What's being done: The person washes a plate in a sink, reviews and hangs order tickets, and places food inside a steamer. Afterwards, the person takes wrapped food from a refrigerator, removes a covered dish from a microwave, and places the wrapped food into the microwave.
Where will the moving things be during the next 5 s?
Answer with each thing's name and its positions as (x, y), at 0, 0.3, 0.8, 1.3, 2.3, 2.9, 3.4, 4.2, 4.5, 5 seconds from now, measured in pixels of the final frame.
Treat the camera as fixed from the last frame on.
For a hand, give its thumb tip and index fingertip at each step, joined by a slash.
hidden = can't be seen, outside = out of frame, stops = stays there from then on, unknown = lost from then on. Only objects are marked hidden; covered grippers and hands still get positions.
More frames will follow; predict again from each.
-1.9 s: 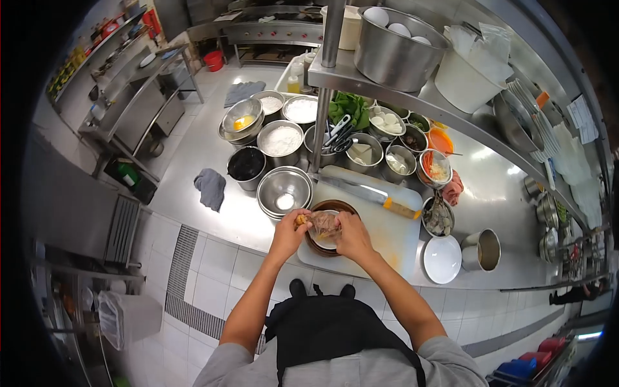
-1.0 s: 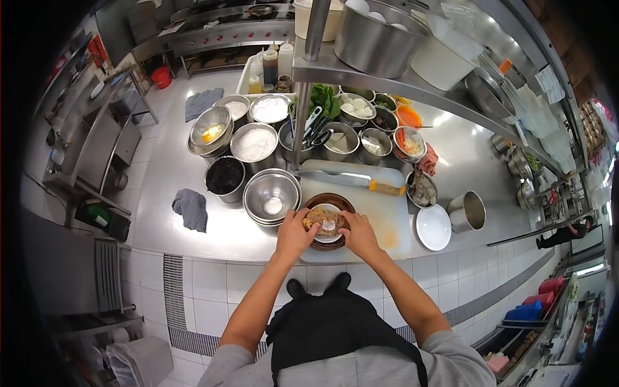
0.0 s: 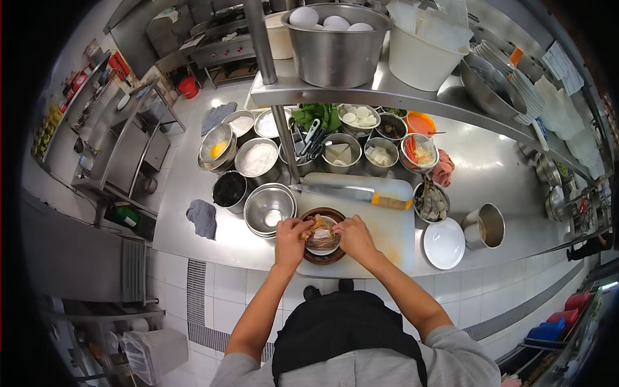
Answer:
small clear food bag: (320, 232) (318, 235) (319, 231) (324, 230) (309, 237) (309, 232) (293, 237) (260, 265) (223, 285) (184, 301)
left hand: (305, 233)/(310, 222) (304, 239)/(300, 233) (300, 236)/(300, 230) (317, 247)/(320, 231) (307, 243)/(300, 242) (307, 237)/(300, 238) (292, 241)/(285, 243) (254, 270)/(252, 269) (217, 291)/(215, 288) (178, 306)/(180, 302)
right hand: (340, 233)/(335, 230) (334, 234)/(333, 232) (335, 247)/(334, 243) (324, 245)/(321, 242) (412, 153)/(415, 152) (426, 151)/(425, 150) (425, 147)/(426, 145) (330, 221)/(321, 218) (325, 222)/(324, 215) (346, 211)/(349, 204)

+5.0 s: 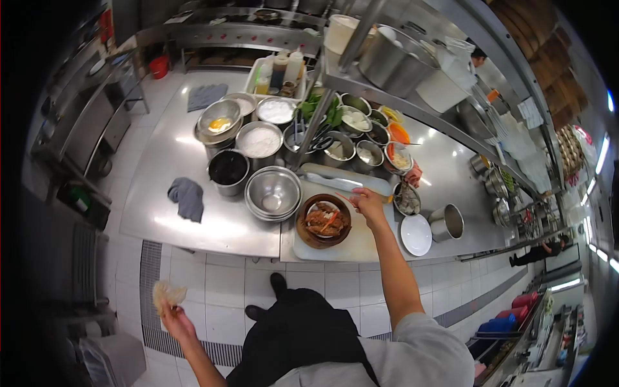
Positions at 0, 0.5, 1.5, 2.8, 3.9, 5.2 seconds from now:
bamboo steamer basket with white dish: (323, 221) (323, 221) (323, 221) (295, 246) (122, 125) (183, 32)
small clear food bag: (168, 295) (151, 291) (128, 294) hidden hidden hidden
braised chicken feet portion: (324, 222) (324, 222) (324, 222) (303, 244) (123, 127) (185, 33)
red chili strip: (329, 223) (329, 223) (329, 223) hidden (119, 122) (184, 28)
left hand: (162, 301)/(163, 297) (143, 297)/(146, 294) (123, 300)/(127, 299) (116, 345)/(121, 352) (83, 134)/(87, 132) (146, 28)/(147, 27)
right hand: (352, 197)/(353, 192) (355, 204)/(355, 199) (380, 199)/(377, 196) (297, 262)/(307, 262) (116, 129)/(126, 126) (186, 29)/(190, 28)

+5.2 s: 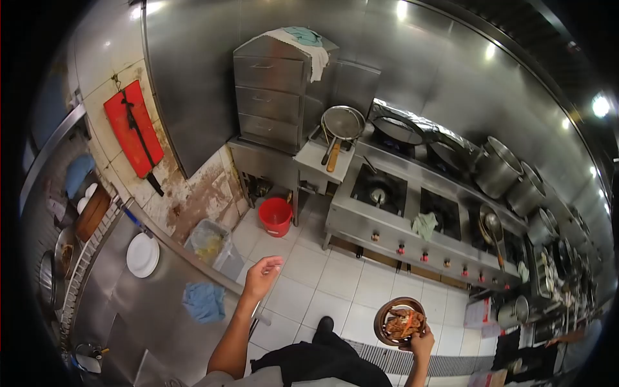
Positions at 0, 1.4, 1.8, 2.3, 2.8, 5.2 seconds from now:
bamboo steamer basket with white dish: (400, 322) (283, 106) (268, 109) (284, 101) hidden hidden
braised chicken feet portion: (403, 323) (287, 106) (268, 112) hidden hidden hidden
red chili strip: (408, 321) (291, 101) (269, 110) hidden hidden hidden
steel steamer drawer: (267, 103) (241, 79) (252, 82) (275, 84) hidden hidden
left hand: (278, 269)/(280, 259) (242, 117)/(242, 115) (240, 120)/(241, 117) (260, 106)/(263, 104) (359, 184)/(362, 182) unknown
right hand: (416, 335)/(420, 323) (296, 96)/(297, 95) (281, 104)/(288, 105) (362, 185)/(365, 188) (346, 361)/(344, 361) unknown

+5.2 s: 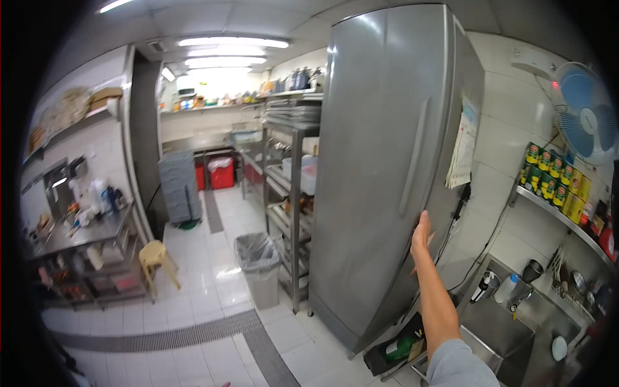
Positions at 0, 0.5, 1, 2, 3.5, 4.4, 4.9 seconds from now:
gray refrigerator door: hidden (290, 141) (258, 131) (263, 138) hidden hidden hidden
leaf-wrapped food in plastic bag: hidden (412, 89) (434, 90) (439, 92) (99, 278) (108, 300) (66, 323)

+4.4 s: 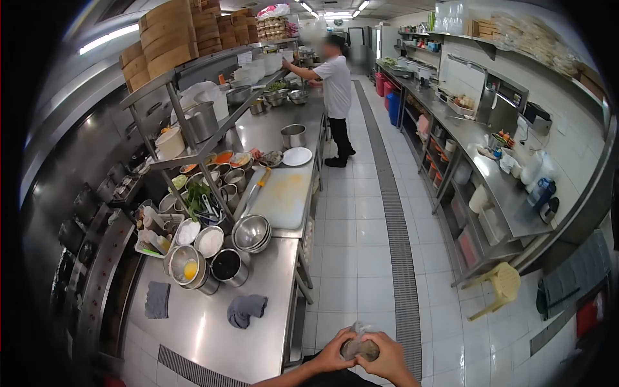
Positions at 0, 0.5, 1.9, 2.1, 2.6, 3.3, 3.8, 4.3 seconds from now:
leaf-wrapped food in plastic bag: (360, 346) (326, 227) (279, 175) (280, 178) (283, 169) stops
left hand: (357, 361)/(357, 335) (334, 255)/(327, 243) (288, 189)/(280, 186) (289, 188)/(281, 185) (286, 177)/(283, 178) (270, 169)/(269, 166) (278, 175)/(279, 172) (280, 186)/(267, 180)
right hand: (358, 357)/(364, 339) (330, 241)/(330, 227) (282, 183)/(280, 182) (279, 184)/(277, 184) (286, 178)/(281, 177) (289, 170)/(283, 168) (280, 175)/(276, 174) (281, 175)/(273, 172)

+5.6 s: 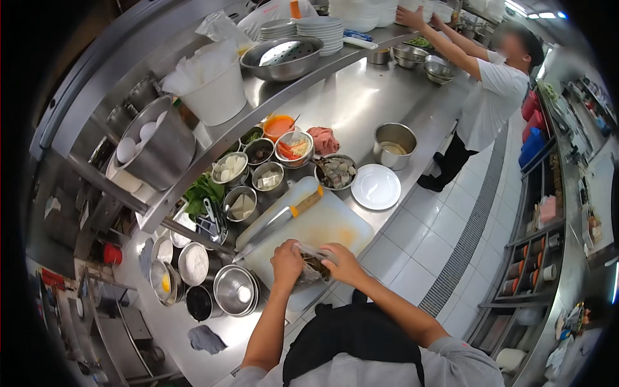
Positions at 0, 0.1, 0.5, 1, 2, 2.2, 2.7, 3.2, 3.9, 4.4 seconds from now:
leaf-wrapped food in plastic bag: (311, 264) (311, 266) (306, 255) (328, 233) (520, 183) (534, 185) (535, 139) (522, 112) (512, 86) (513, 75)
steel pot with handle: (395, 145) (395, 145) (395, 145) (394, 143) (527, 261) (532, 263) (549, 200) (549, 151) (539, 114) (536, 95)
left hand: (298, 250)/(298, 244) (292, 248)/(293, 244) (284, 247)/(286, 245) (292, 235)/(295, 228) (517, 177)/(518, 179) (530, 181)/(532, 182) (530, 135)/(531, 136) (518, 107)/(518, 107) (509, 81)/(508, 82) (510, 71)/(510, 71)
right hand: (324, 260)/(322, 249) (337, 266)/(339, 251) (352, 263)/(358, 250) (402, 161)/(401, 153) (517, 269)/(518, 267) (524, 263)/(525, 263) (545, 204)/(546, 204) (549, 156)/(549, 154) (540, 116)/(540, 116) (538, 98)/(537, 97)

